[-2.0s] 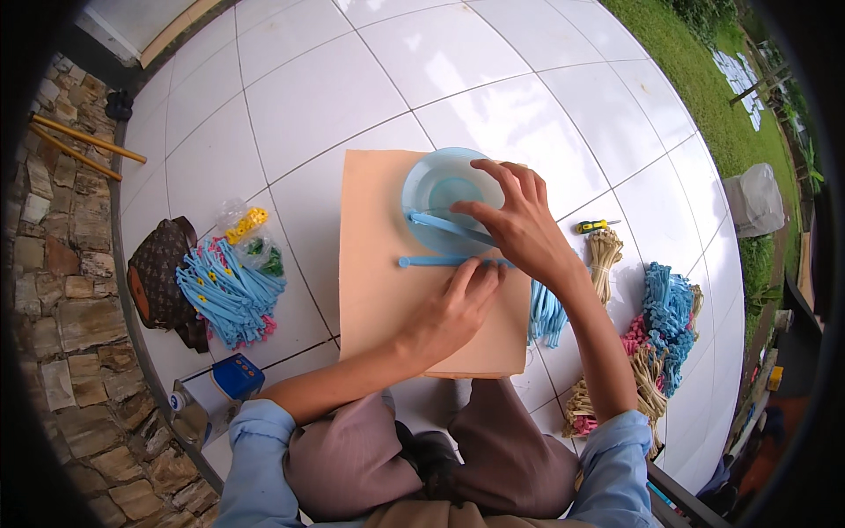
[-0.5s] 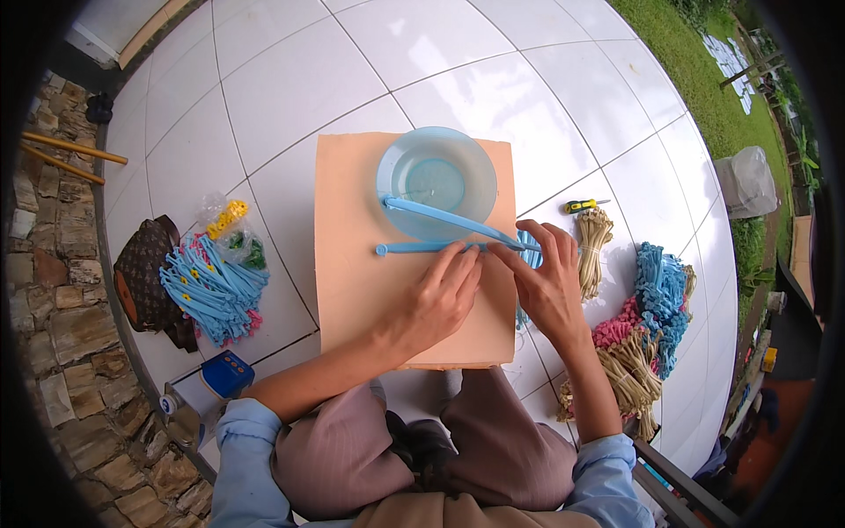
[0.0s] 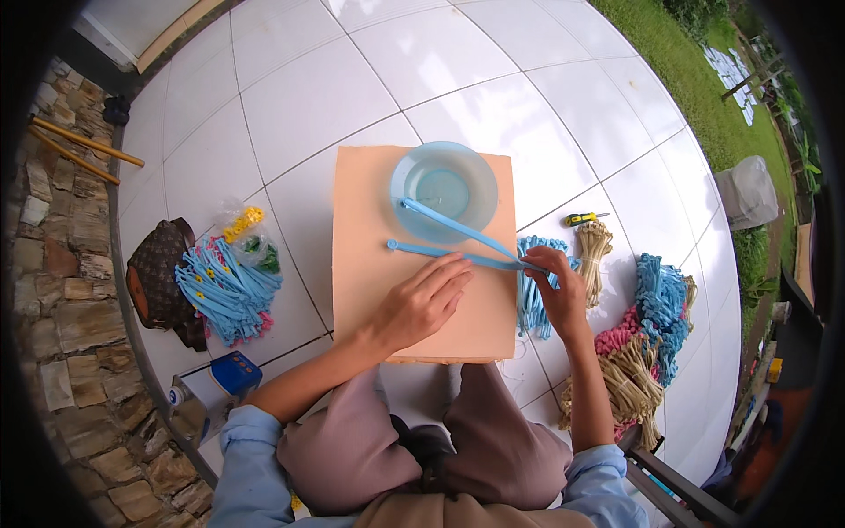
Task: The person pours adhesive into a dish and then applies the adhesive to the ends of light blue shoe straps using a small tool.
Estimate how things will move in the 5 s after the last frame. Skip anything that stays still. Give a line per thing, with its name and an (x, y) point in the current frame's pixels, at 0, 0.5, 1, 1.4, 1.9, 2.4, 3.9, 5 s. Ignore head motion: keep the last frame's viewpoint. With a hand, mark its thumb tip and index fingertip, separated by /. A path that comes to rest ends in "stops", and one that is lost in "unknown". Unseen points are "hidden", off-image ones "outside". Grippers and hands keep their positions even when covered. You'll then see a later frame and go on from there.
light blue sandal strap: (488, 253) (372, 414) (283, 284) (318, 276) stops
light blue sandal strap: hidden (380, 345) (380, 345) (380, 345) (380, 345) (389, 361) (557, 355) (525, 320)
left hand: (452, 294)/(469, 279) (385, 364)/(341, 279) (308, 293)/(309, 282) (349, 307)/(337, 284) (357, 322)/(360, 304) (336, 354)/(331, 339) (460, 437)/(460, 402) (503, 322)/(498, 305)
right hand: (529, 270)/(535, 255) (494, 330)/(520, 306) (306, 295)/(327, 268) (354, 299)/(364, 276) (405, 339)/(434, 339) (384, 367)/(415, 354) (496, 422)/(536, 302) (528, 346)/(547, 256)

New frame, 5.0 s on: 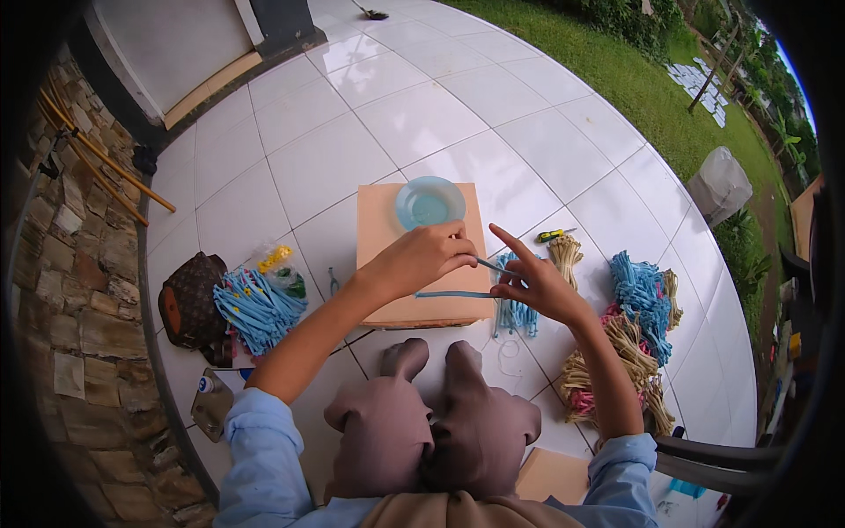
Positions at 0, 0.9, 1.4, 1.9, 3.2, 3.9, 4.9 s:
light blue sandal strap: (491, 275) (474, 258) (468, 244) (464, 250) (472, 237) (471, 238) (465, 240)
left hand: (472, 269)/(469, 263) (445, 270)/(456, 259) (439, 266)/(450, 251) (398, 221)/(383, 199) (444, 274)/(456, 249) (451, 278)/(457, 242) (449, 278)/(455, 244)
right hand: (497, 293)/(495, 226) (502, 260)/(502, 231) (490, 245)/(497, 219) (491, 243)/(501, 219) (490, 237)/(503, 217) (493, 253)/(499, 226) (484, 261)/(493, 235)

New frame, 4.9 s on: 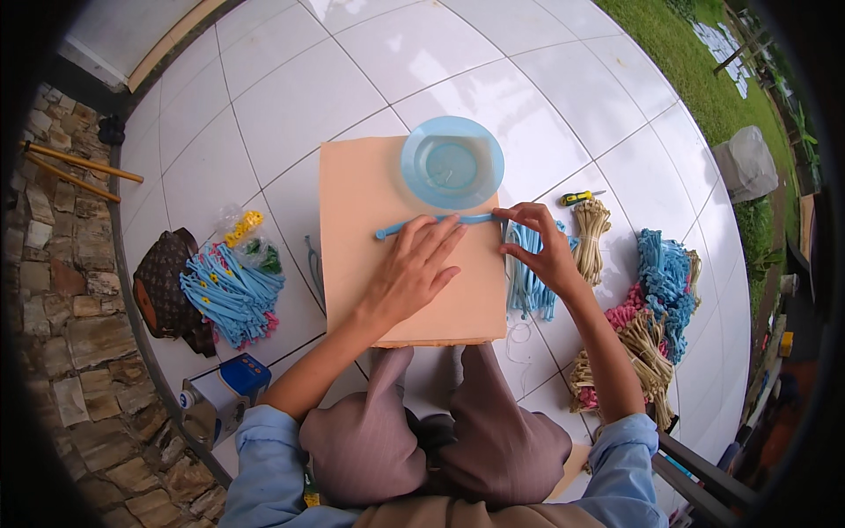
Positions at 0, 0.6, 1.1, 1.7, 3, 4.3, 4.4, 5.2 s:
light blue sandal strap: (477, 219) (471, 218) (464, 219) (452, 219) (468, 218) (214, 397) (201, 374) (316, 278)
left hand: (453, 270)/(463, 227) (459, 270)/(461, 220) (464, 271)/(462, 221) (466, 271)/(457, 231) (462, 271)/(457, 220) (161, 300)/(236, 226) (151, 280)/(220, 221) (289, 252)/(300, 242)
right hand: (500, 247)/(515, 214) (504, 250)/(503, 212) (506, 246)/(454, 177) (458, 227)/(447, 173) (511, 237)/(492, 210) (205, 263)/(172, 141) (184, 248)/(163, 143) (320, 259)/(326, 234)

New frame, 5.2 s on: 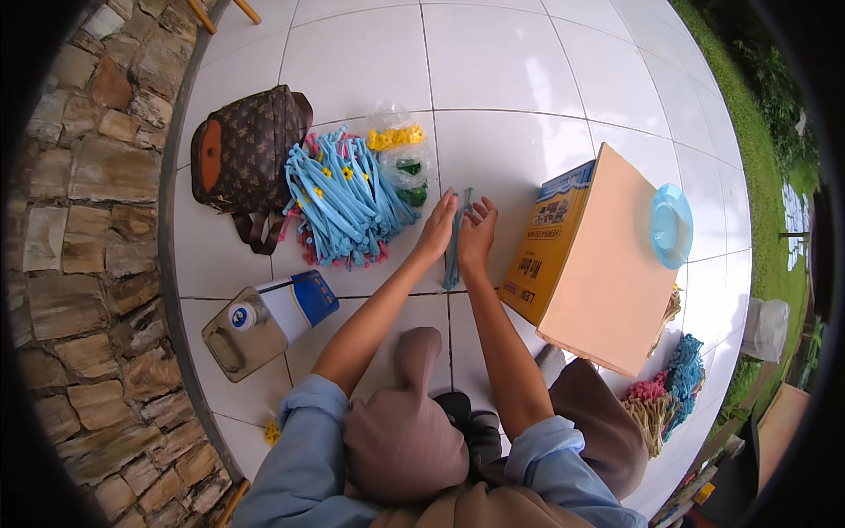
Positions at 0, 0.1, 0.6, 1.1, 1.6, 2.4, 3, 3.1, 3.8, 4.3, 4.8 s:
light blue sandal strap: hidden hidden hidden hidden hidden (673, 321) (754, 356) (762, 370) (760, 414) (760, 405) (728, 373)
left hand: (452, 194)/(452, 187) (452, 186)/(453, 171) (796, 361)/(771, 355) (618, 339)/(618, 332) (604, 305)/(595, 304) (655, 354)/(656, 346) (744, 380)/(734, 382) (742, 393)/(734, 392) (723, 418)/(721, 411) (763, 410)/(743, 389) (733, 368)/(749, 356)

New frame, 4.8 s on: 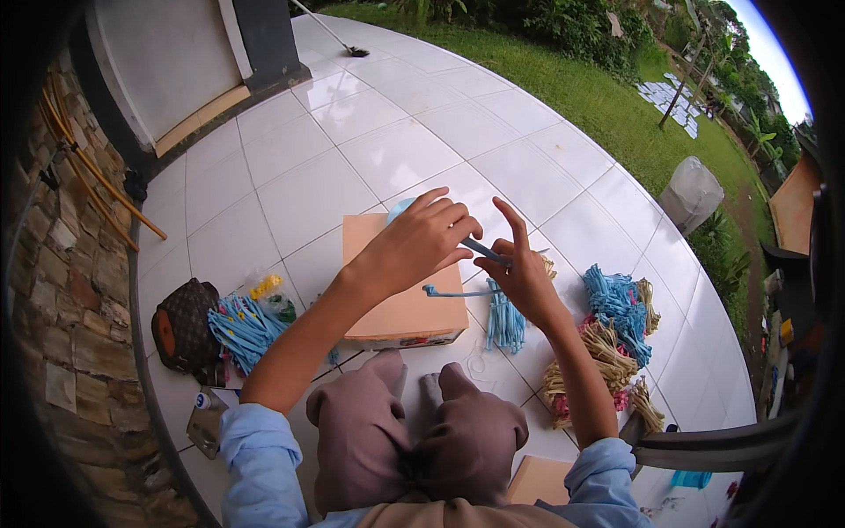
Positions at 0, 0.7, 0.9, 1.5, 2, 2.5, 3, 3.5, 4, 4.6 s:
light blue sandal strap: (483, 257) (445, 271) (443, 269) (445, 261) (446, 262) (447, 262) (444, 262) stops
left hand: (470, 251)/(474, 230) (404, 282)/(409, 274) (402, 279)/(413, 269) (401, 276)/(416, 265) (403, 278)/(422, 265) stops
right hand: (483, 263)/(502, 200) (463, 282)/(463, 234) (465, 277)/(468, 237) (462, 269)/(467, 235) (459, 281)/(472, 248) (462, 285)/(475, 256) (466, 283)/(442, 260) (467, 273)/(425, 236) (454, 266)/(415, 234) (458, 269)/(440, 240)

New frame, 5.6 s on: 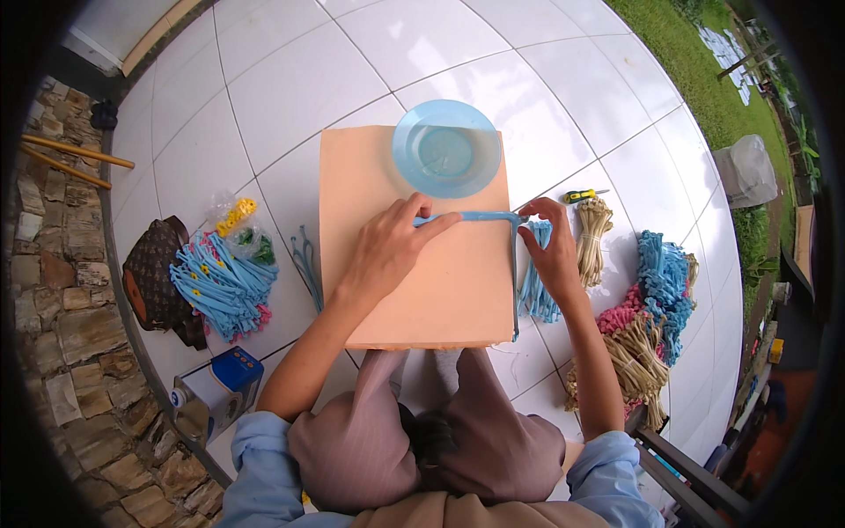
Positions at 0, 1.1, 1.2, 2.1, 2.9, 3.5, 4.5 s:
light blue sandal strap: (491, 216) (582, 446) (573, 455) (587, 385) (606, 362) (690, 293) (507, 237)
left hand: (425, 234)/(453, 217) (659, 432)/(759, 353) (646, 437)/(747, 364) (580, 365)/(537, 355) (639, 399)/(640, 300) unknown
right hand: (523, 231)/(533, 204) (694, 389)/(800, 270) (726, 435)/(783, 270) (594, 424)/(711, 309) (691, 399)/(735, 272) (717, 284)/(752, 234) (534, 257)/(534, 195)

